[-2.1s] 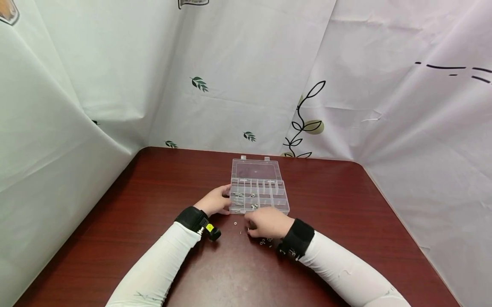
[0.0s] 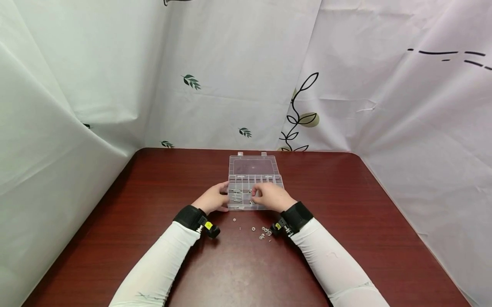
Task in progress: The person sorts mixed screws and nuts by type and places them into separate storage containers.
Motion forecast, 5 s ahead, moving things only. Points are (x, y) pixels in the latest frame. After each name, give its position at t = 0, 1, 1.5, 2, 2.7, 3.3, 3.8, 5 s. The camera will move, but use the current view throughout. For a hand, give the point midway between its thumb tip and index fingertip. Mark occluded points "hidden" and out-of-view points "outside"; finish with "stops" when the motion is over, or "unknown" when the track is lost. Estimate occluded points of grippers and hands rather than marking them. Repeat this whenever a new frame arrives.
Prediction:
small silver nut: (234, 219) (234, 219) (236, 221) (238, 221) (239, 222) (261, 188) (267, 186) hidden
right hand: (253, 200) (236, 226) (240, 226) (242, 225) (244, 225) (261, 192) (269, 191) (264, 194)

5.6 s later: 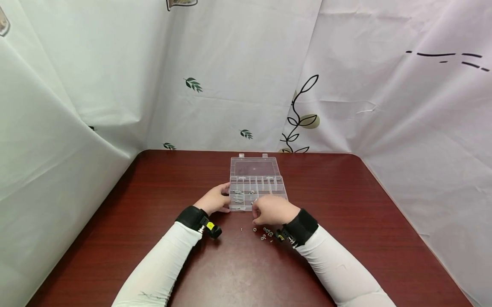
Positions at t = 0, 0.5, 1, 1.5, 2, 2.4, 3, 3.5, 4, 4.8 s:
silver hex nut: (254, 229) (254, 230) (254, 229) (266, 194) (268, 186) (268, 187) (268, 187) hidden hidden hidden
right hand: (257, 224) (258, 233) (260, 230) (269, 198) (271, 190) (271, 193) (269, 190) (266, 195) (271, 220) (271, 232)

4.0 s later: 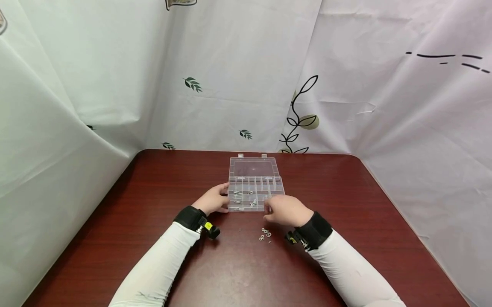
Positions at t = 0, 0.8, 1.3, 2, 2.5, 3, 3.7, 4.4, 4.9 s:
silver hex nut: (266, 231) (265, 231) (265, 231) (266, 230) (269, 211) (269, 189) (268, 185) (264, 192) (264, 192)
right hand: (269, 221) (269, 233) (270, 234) (272, 233) (274, 215) (270, 193) (269, 189) stops

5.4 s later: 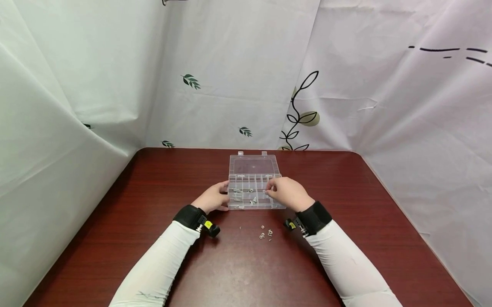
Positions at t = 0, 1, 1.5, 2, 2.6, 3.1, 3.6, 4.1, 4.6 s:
silver hex nut: (271, 232) (271, 232) (270, 232) (271, 232) (276, 214) (272, 190) (265, 187) (264, 188) hidden
right hand: (268, 195) (276, 235) (277, 234) (277, 235) (282, 219) (274, 194) (267, 189) stops

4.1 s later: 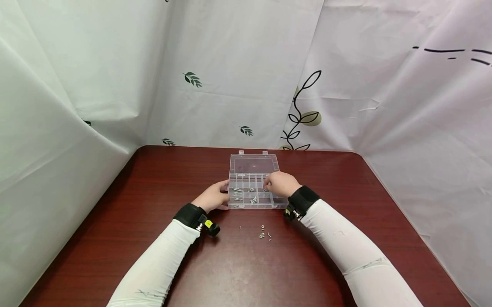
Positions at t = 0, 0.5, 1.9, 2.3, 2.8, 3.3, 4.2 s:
small silver washer: (263, 234) (263, 234) (263, 234) (263, 233) (263, 233) (263, 226) (268, 197)
right hand: (266, 189) (266, 188) (267, 239) (268, 238) (270, 238) (269, 229) (269, 200)

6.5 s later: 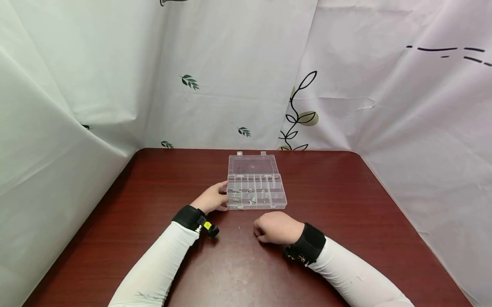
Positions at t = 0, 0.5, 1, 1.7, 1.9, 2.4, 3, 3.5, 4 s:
small silver washer: (258, 236) (257, 236) (258, 236) (260, 221) (262, 205) (265, 196) (265, 198) hidden hidden
right hand: (263, 240) (264, 240) (264, 240) (265, 223) (265, 208) (267, 200) (267, 201) (266, 203) (265, 225)

